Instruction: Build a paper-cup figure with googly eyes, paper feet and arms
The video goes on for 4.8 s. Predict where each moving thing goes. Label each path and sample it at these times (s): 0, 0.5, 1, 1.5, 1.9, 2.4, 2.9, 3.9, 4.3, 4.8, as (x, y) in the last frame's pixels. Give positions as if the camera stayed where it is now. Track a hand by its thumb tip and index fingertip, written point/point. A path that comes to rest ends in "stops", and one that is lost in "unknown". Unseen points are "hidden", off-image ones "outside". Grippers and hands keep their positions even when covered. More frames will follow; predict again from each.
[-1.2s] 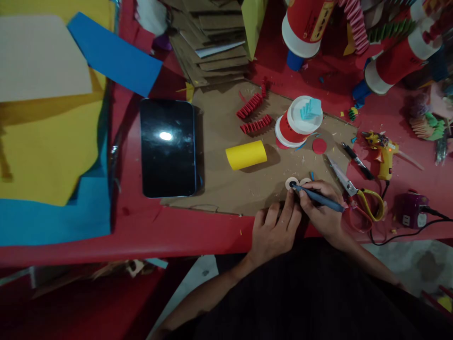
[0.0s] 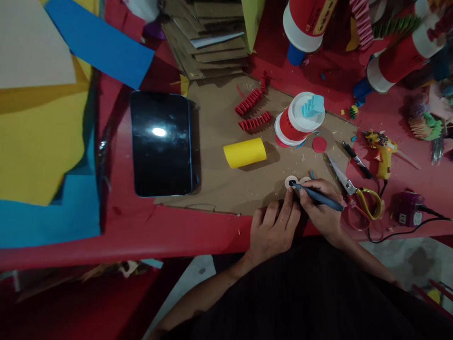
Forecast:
blue-grey marker pen: (319, 196) (318, 196) (323, 196) (344, 201) (364, 209) (337, 235) (336, 244) (300, 208) (215, 81) (236, 90)
marker cap: hidden hidden hidden hidden hidden (287, 223) (295, 232) hidden hidden hidden
left hand: (291, 213)/(297, 200) (291, 212)/(297, 201) (292, 211)/(296, 203) (289, 211)/(295, 204) (278, 216)/(297, 206) (292, 224)/(291, 220) (294, 231)/(300, 230) (266, 207)/(277, 200) (187, 77)/(187, 72) (212, 92)/(221, 74)
right hand: (300, 189)/(299, 190) (300, 190)/(299, 188) (305, 188)/(305, 188) (326, 190)/(325, 189) (353, 199)/(346, 195) (320, 226)/(316, 224) (317, 238)/(313, 235) (318, 233)/(318, 209) (318, 220)/(309, 222) (331, 221)/(323, 220)

